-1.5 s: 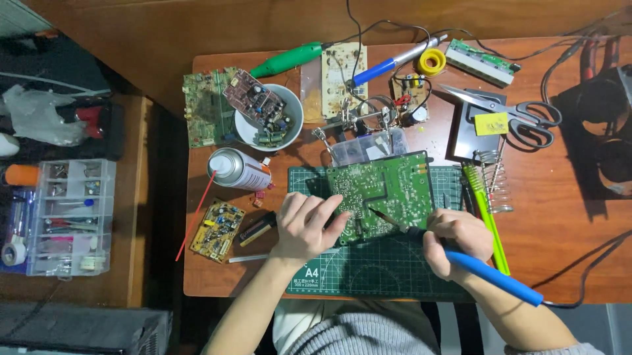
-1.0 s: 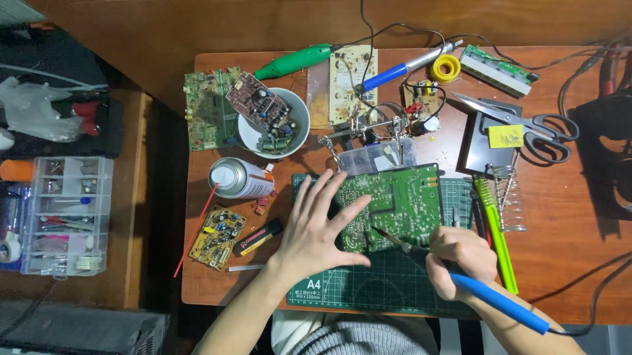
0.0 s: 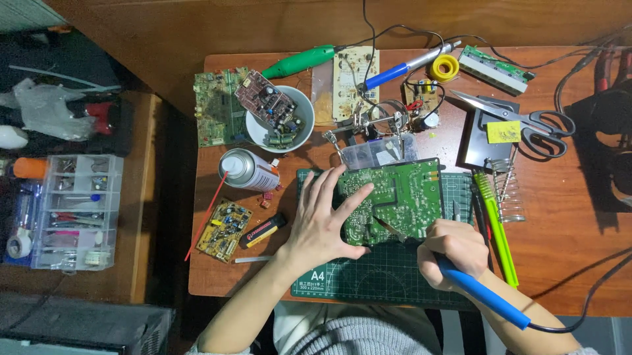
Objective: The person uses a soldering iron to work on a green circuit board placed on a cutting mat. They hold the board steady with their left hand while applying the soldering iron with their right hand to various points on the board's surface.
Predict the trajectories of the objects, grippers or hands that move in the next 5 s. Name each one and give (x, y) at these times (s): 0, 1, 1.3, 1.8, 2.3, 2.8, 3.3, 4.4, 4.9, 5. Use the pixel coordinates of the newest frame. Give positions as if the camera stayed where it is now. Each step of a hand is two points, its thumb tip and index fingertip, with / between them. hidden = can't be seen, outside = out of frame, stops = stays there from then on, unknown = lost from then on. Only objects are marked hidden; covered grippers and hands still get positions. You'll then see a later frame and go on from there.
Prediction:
right hand: (421, 245)/(426, 255) (423, 262)/(427, 264) (423, 242)/(428, 255) (426, 241)/(433, 254) (423, 242)/(428, 255) (425, 243)/(430, 254) stops

